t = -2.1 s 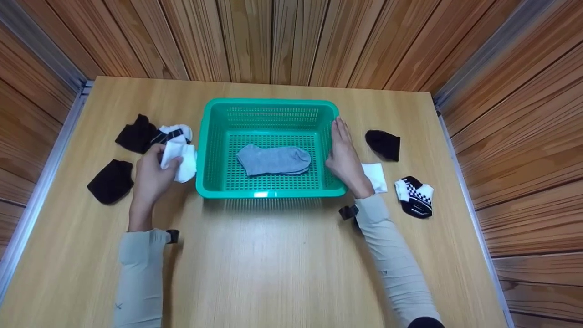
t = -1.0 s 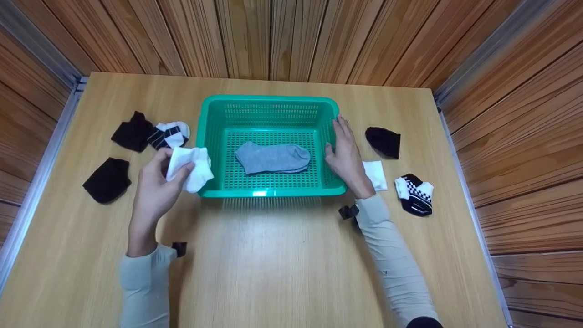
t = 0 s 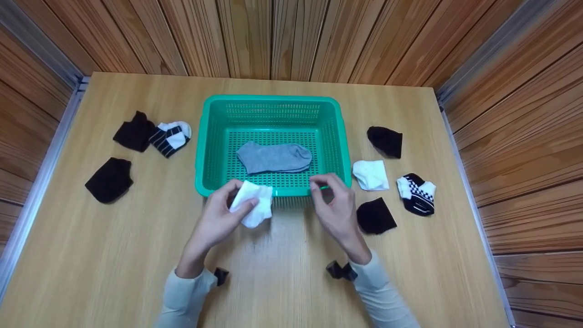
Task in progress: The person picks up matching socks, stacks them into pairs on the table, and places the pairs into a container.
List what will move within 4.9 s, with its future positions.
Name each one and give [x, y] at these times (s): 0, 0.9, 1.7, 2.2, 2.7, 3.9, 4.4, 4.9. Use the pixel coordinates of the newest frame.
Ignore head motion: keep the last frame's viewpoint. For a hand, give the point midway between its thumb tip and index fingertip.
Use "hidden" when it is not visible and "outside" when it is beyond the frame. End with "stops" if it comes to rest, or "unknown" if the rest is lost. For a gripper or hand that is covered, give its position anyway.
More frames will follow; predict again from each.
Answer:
white ankle sock: [253, 202] [279, 229] [282, 229] [283, 226] [283, 227] stops
left hand: [259, 196] [287, 223] [279, 217] [272, 216] [261, 218] [254, 224] [251, 220] [244, 208]
right hand: [315, 183] [288, 214] [292, 212] [305, 211] [314, 212] [314, 218] [319, 215] [344, 204]

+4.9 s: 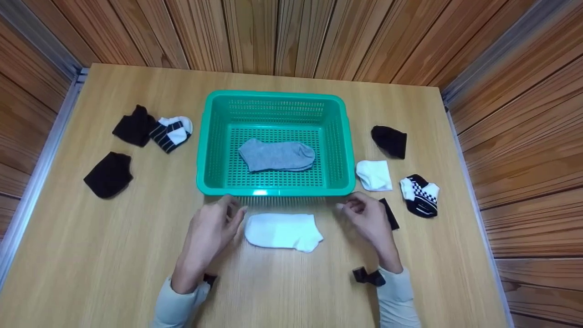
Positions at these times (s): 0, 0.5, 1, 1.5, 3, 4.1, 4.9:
white ankle sock: [374, 175] [374, 175] [370, 172] [367, 171] [369, 175] [373, 184] [343, 204]
left hand: [246, 207] [235, 172] [225, 145] [225, 130] [221, 126] [221, 125] [263, 182]
right hand: [347, 204] [364, 188] [374, 175] [371, 171] [372, 174] [377, 181] [345, 203]

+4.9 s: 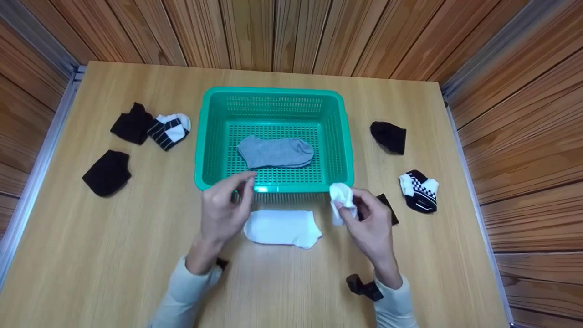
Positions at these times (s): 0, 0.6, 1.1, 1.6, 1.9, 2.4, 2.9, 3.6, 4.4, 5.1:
white ankle sock: [342, 200] [299, 213] [293, 221] [285, 232] [285, 232] [285, 232] [285, 229] [286, 213] [283, 224] [280, 226]
left hand: [261, 179] [302, 223] [273, 222] [254, 226] [252, 222] [272, 239] [269, 240] [261, 213] [257, 216] [254, 213]
right hand: [344, 200] [303, 217] [316, 215] [318, 226] [324, 227] [310, 241] [315, 236] [321, 215] [316, 213] [316, 218]

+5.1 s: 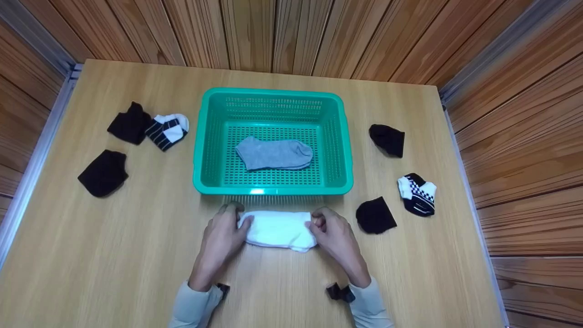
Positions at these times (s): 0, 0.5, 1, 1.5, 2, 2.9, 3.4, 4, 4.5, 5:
white ankle sock: [279, 228] [277, 230] [275, 232] [276, 228] [279, 228] [282, 226] [287, 211] [288, 188] [285, 159] [279, 139]
left hand: [252, 215] [252, 219] [253, 221] [251, 220] [253, 222] [251, 219] [257, 204] [258, 178] [257, 151] [254, 130]
right hand: [314, 221] [309, 230] [308, 233] [314, 224] [315, 222] [321, 222] [327, 206] [331, 185] [326, 154] [316, 130]

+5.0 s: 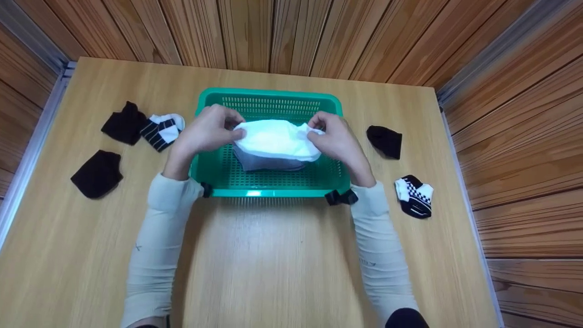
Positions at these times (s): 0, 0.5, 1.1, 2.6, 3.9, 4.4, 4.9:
left hand: [252, 132] [254, 133] [252, 145] [250, 134] [170, 107] [138, 127] [107, 147]
right hand: [314, 132] [310, 135] [310, 143] [309, 130] [335, 124] stops

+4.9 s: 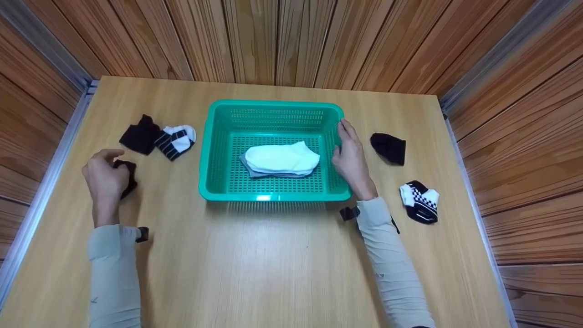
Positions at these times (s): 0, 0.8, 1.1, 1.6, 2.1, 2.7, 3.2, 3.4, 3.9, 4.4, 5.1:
black ankle sock: [128, 177] [122, 177] [122, 177] [128, 180] [147, 181] [179, 185] [212, 195] [233, 204] [254, 220] [275, 232] [275, 233]
left hand: [126, 159] [124, 178] [121, 179] [127, 186] [148, 185] [182, 190] [220, 198] [240, 208] [261, 223] [281, 237] [281, 237]

